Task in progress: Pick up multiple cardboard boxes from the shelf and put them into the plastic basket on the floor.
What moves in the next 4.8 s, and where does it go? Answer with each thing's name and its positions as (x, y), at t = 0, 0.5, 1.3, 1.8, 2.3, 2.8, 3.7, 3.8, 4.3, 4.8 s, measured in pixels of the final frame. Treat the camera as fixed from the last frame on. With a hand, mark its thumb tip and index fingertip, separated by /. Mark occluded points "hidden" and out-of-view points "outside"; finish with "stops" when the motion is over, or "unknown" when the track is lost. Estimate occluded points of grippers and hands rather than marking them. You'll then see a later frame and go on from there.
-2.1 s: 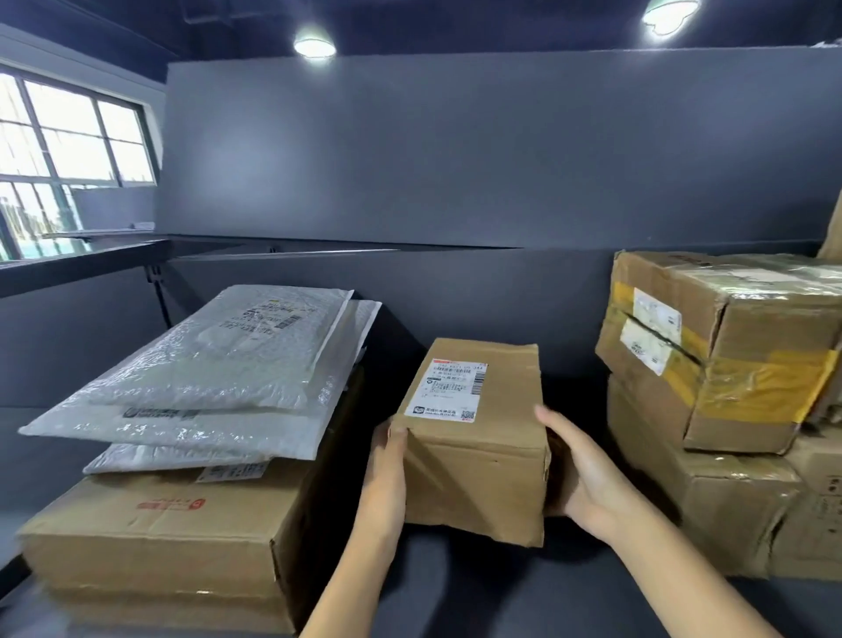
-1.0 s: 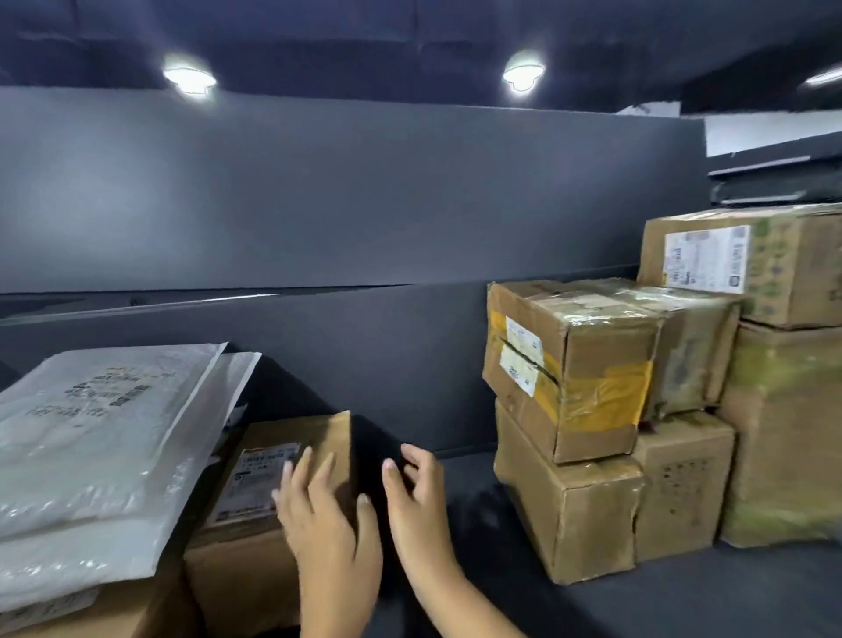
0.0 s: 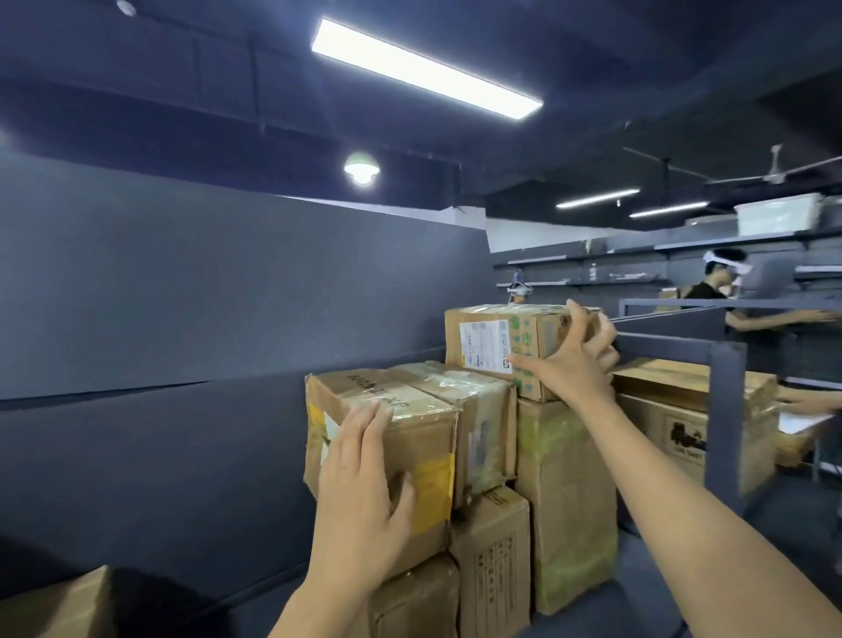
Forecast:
long box with green and blue icons: (520, 349) (449, 268) (38, 460) (20, 546) (123, 538) outside outside outside outside outside
left hand: (407, 472)/(392, 404) (425, 461)/(371, 378) outside outside outside/(80, 538) outside outside outside outside (249, 632)/(181, 554)
right hand: (511, 358)/(564, 301) (486, 283)/(562, 243) (226, 556)/(262, 439) outside/(166, 511) (235, 531)/(173, 544) (220, 569)/(117, 602) outside/(23, 596) outside/(26, 591) outside (352, 487)/(463, 433)

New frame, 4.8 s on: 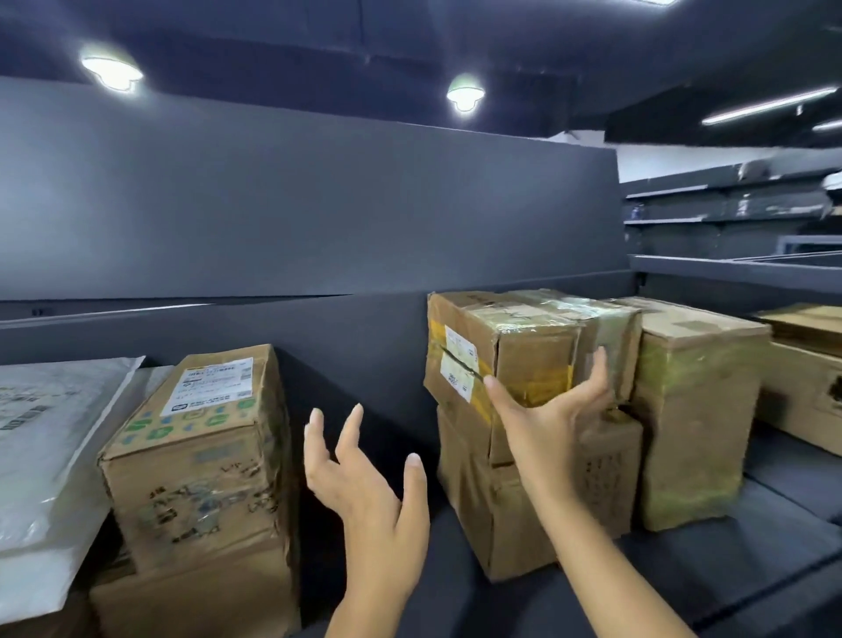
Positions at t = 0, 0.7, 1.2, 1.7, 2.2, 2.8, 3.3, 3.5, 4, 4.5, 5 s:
box with yellow tape: (507, 368) (470, 357) (401, 420) (477, 400) (483, 403) (426, 369) (361, 389) (262, 372) (21, 368) (19, 381) (170, 353)
left hand: (415, 460)/(361, 405) (391, 472)/(353, 423) (267, 419)/(320, 381) (338, 406)/(340, 355) (347, 431)/(357, 374) (443, 438)/(338, 406) (339, 482)/(265, 407) (237, 443)/(153, 363) outside outside (298, 333)/(305, 325)
right hand: (484, 379)/(590, 346) (471, 415)/(561, 338) (502, 481)/(512, 417) (579, 414)/(619, 334) (593, 361)/(550, 370) (495, 471)/(555, 355) (478, 373)/(464, 328) (411, 323)/(378, 306) (158, 276)/(195, 278) (180, 282)/(207, 283) (311, 306)/(315, 306)

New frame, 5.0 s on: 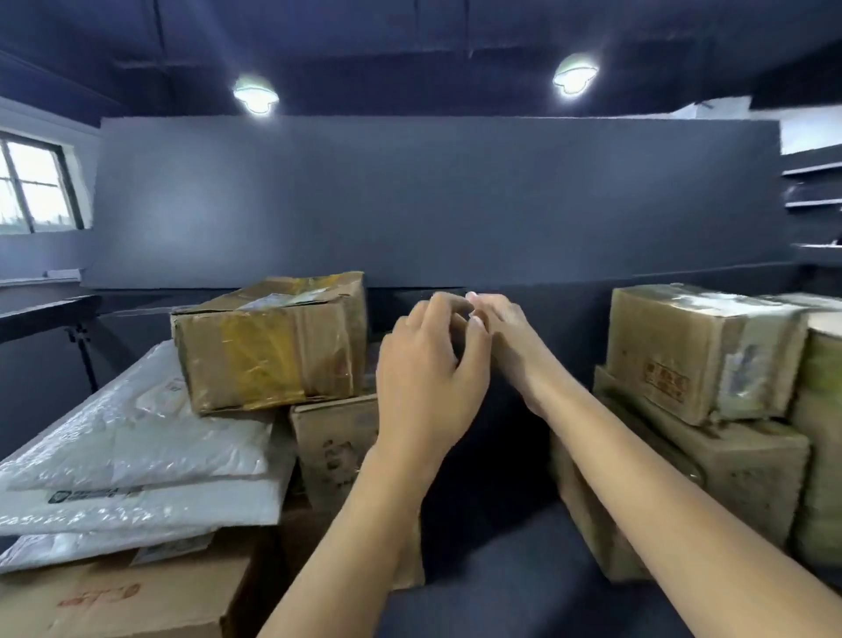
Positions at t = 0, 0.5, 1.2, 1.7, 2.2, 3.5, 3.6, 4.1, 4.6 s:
clear-taped box with label and two handwritten characters: (704, 353) (704, 353) (642, 332) (644, 372) (635, 388) (639, 362) (637, 371) (834, 515) hidden
left hand: (473, 317)/(470, 311) (704, 363)/(687, 342) (622, 329)/(607, 345) (539, 309)/(554, 329) (539, 330)/(554, 326) (573, 398)/(556, 345) (571, 407)/(556, 353) (711, 538)/(692, 465) unknown
right hand: (466, 295)/(463, 295) (734, 354)/outside (675, 396)/(718, 327) (670, 445)/(678, 439) (805, 444)/(826, 357) (784, 415)/(767, 371) (785, 440)/(769, 380) outside unknown

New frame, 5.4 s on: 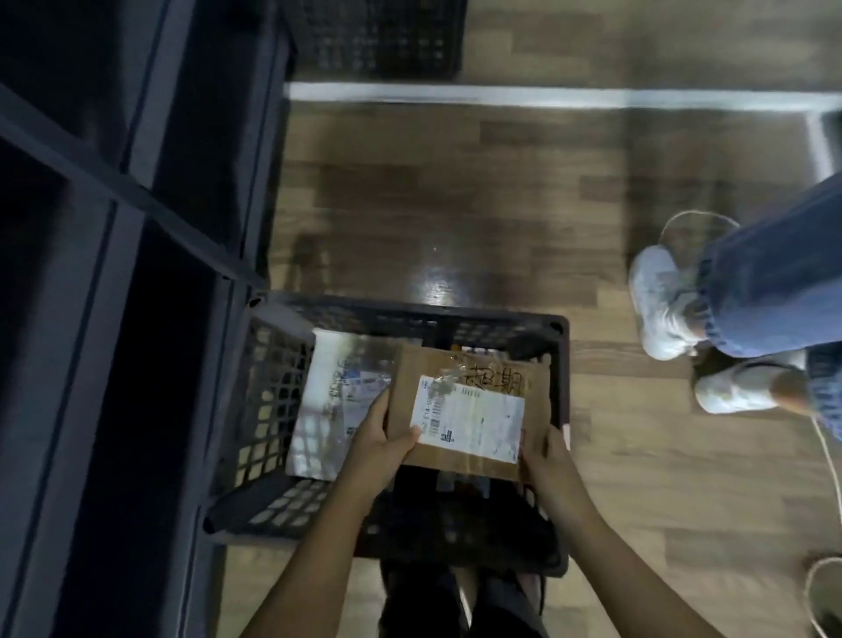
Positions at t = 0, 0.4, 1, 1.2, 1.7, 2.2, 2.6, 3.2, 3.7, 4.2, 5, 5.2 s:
clear-taped box with label and two handwritten characters: (470, 412) (470, 380) (465, 374) (462, 395) stops
left hand: (417, 428)/(402, 386) (434, 395)/(424, 367) (430, 386)/(416, 365) (428, 382)/(424, 374) (246, 292)/(222, 370) unknown
right hand: (507, 422)/(509, 415) (496, 397)/(512, 366) (485, 391)/(507, 362) (485, 380)/(491, 366) (326, 314)/(328, 358) unknown

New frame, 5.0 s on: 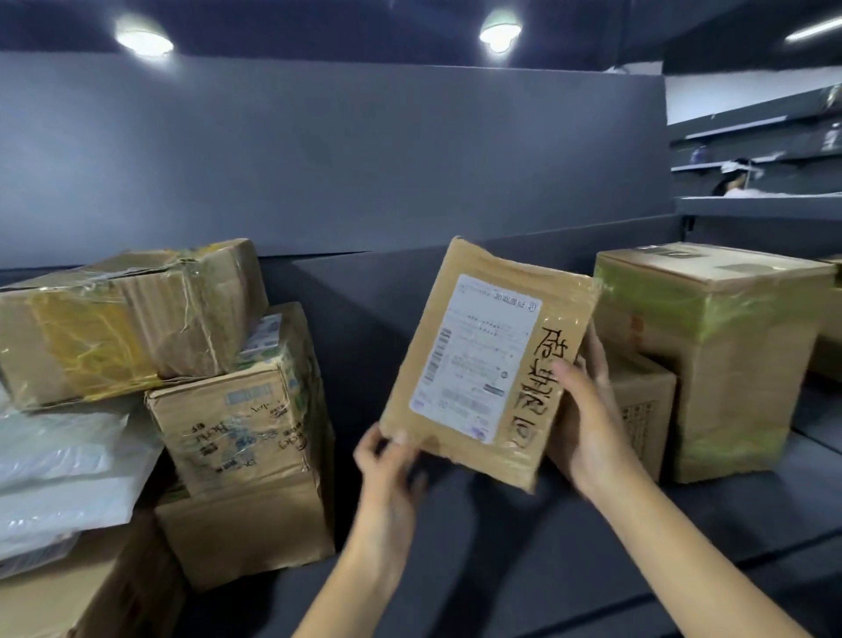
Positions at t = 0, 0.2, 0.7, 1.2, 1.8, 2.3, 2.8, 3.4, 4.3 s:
small box with label and four handwritten characters: (489, 362) (513, 472) (490, 451) (446, 382) (445, 386) (470, 401) (765, 506) hidden outside
left hand: (421, 436)/(397, 414) (403, 397)/(392, 350) (409, 399)/(407, 361) (371, 389)/(369, 360) (368, 388)/(363, 368) (407, 417)/(392, 386) (666, 525)/(618, 450) unknown
right hand: (541, 376)/(563, 310) (538, 398)/(501, 354) (596, 304)/(579, 299) (522, 391)/(517, 347) (503, 388)/(509, 359) (528, 414)/(542, 386) outside unknown

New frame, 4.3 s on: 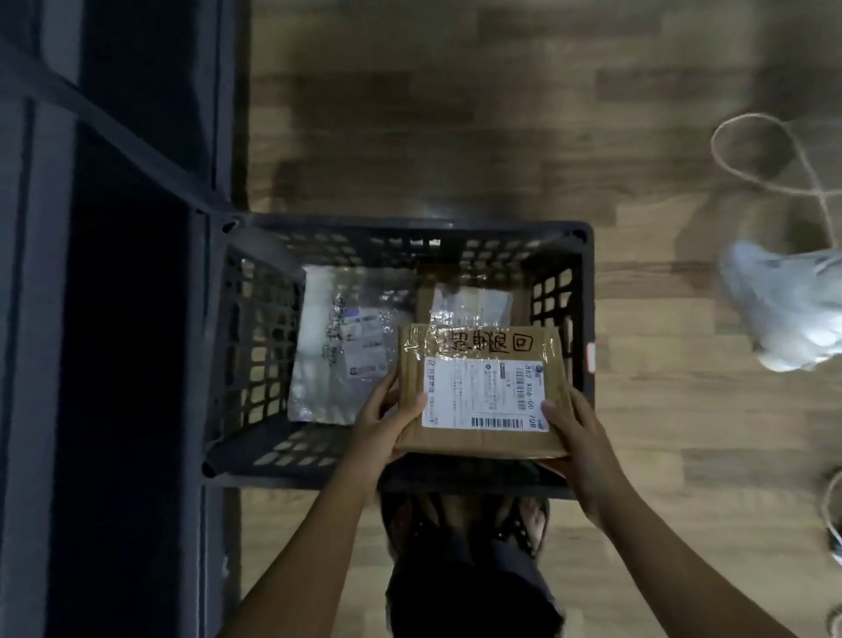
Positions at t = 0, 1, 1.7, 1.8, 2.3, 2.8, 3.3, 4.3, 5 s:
small box with label and four handwritten characters: (483, 391) (471, 392) (444, 501) (444, 501) hidden hidden hidden hidden hidden
left hand: (427, 394)/(411, 361) (434, 407)/(421, 384) (254, 409)/(274, 396) outside/(30, 413) unknown
right hand: (536, 402)/(543, 379) (509, 408)/(515, 405) (371, 398)/(354, 393) (144, 365)/(80, 414) unknown

